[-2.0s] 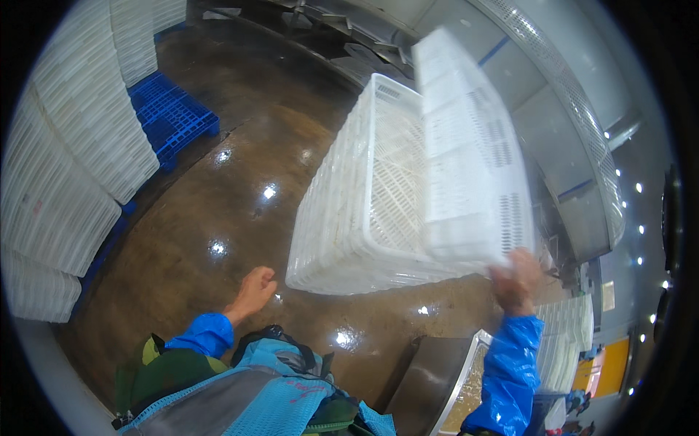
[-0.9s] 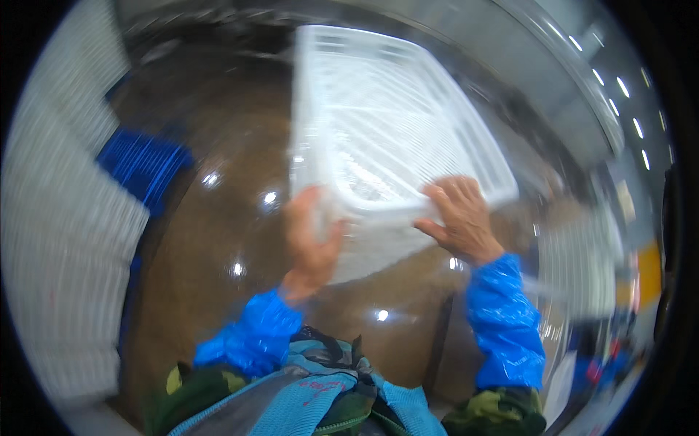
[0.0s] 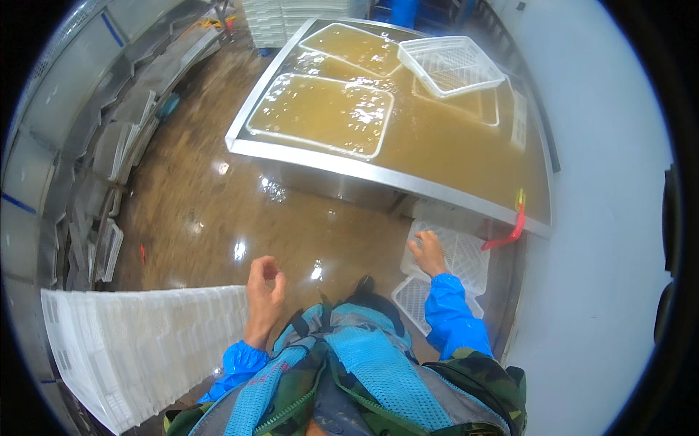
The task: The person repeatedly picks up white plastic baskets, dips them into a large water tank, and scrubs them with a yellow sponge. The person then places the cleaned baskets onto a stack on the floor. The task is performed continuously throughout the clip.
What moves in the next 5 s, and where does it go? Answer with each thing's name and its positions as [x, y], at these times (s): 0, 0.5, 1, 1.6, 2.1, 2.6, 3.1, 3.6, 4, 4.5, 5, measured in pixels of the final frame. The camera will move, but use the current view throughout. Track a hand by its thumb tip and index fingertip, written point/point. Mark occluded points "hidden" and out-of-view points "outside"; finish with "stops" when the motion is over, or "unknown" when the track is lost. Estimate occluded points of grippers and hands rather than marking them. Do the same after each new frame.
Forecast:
white plastic basket: hidden hidden hidden [458, 125] [468, 120] [462, 150] [454, 147] [462, 149] [457, 153] [464, 152] [466, 161]
left hand: [280, 275]/[274, 263] [333, 176]/[331, 166] [334, 169]/[331, 161] [352, 183]/[342, 175] [326, 176]/[324, 168] [316, 186]/[315, 177] [312, 212]/[309, 205] [292, 238]/[289, 233] [305, 207]/[304, 202] [276, 215]/[274, 211] [305, 222]/[302, 218]
right hand: [409, 243]/[416, 236] [461, 201]/[466, 197] [485, 151]/[486, 143] [479, 151]/[479, 147] [482, 146]/[487, 144] [490, 191]/[493, 183] [426, 174]/[435, 169] [441, 164]/[448, 162] [440, 182]/[451, 176] [447, 168]/[453, 164] [465, 175]/[478, 169]

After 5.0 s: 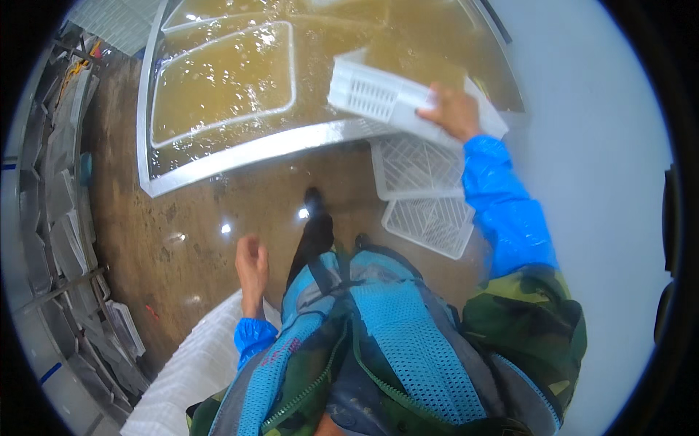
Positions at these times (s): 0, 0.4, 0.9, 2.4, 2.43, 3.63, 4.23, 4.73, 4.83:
white plastic basket: [415, 93] [493, 95] [568, 99] [378, 226] [376, 225] [374, 208] [378, 211] [376, 216] [374, 210]
yellow scrub brush with red ribbon: hidden hidden hidden hidden hidden [495, 164] [495, 176] [439, 155] [432, 170]
left hand: [261, 246]/[256, 241] [320, 281]/[311, 269] [310, 296]/[302, 286] [340, 309]/[319, 296] [338, 309]/[318, 296] [312, 302]/[300, 280] [324, 302]/[314, 280] stops
right hand: [419, 113]/[434, 98] [530, 120]/[533, 108] [616, 212]/[611, 187] [400, 298]/[404, 293] [399, 299]/[402, 294] [494, 179]/[504, 172] [493, 192]/[499, 179] [436, 164]/[440, 144] [430, 179]/[433, 158]

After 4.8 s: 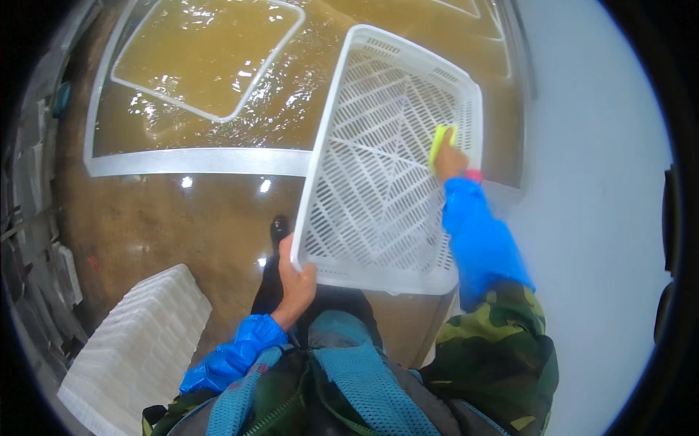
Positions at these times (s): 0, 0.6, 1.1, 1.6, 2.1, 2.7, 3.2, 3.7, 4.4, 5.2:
white plastic basket: [393, 161] [386, 157] [384, 157] [385, 161] [388, 141] [384, 161] stops
yellow scrub brush with red ribbon: [442, 146] [382, 142] [396, 111] [452, 119] [417, 156] [382, 234] [372, 224] [377, 164] [381, 222] [353, 207]
left hand: [308, 266]/[302, 235] [297, 266]/[294, 235] [294, 266]/[290, 233] [293, 262]/[291, 230] [307, 222]/[304, 197] [299, 182]/[300, 172] [301, 177]/[301, 171] stops
right hand: [442, 153]/[450, 132] [403, 138]/[405, 111] [404, 117]/[410, 93] [442, 117]/[453, 98] [419, 167]/[416, 141] [394, 241]/[373, 234] [388, 221]/[367, 214] [376, 183]/[371, 160] [388, 227]/[366, 224] [373, 224]/[350, 219]

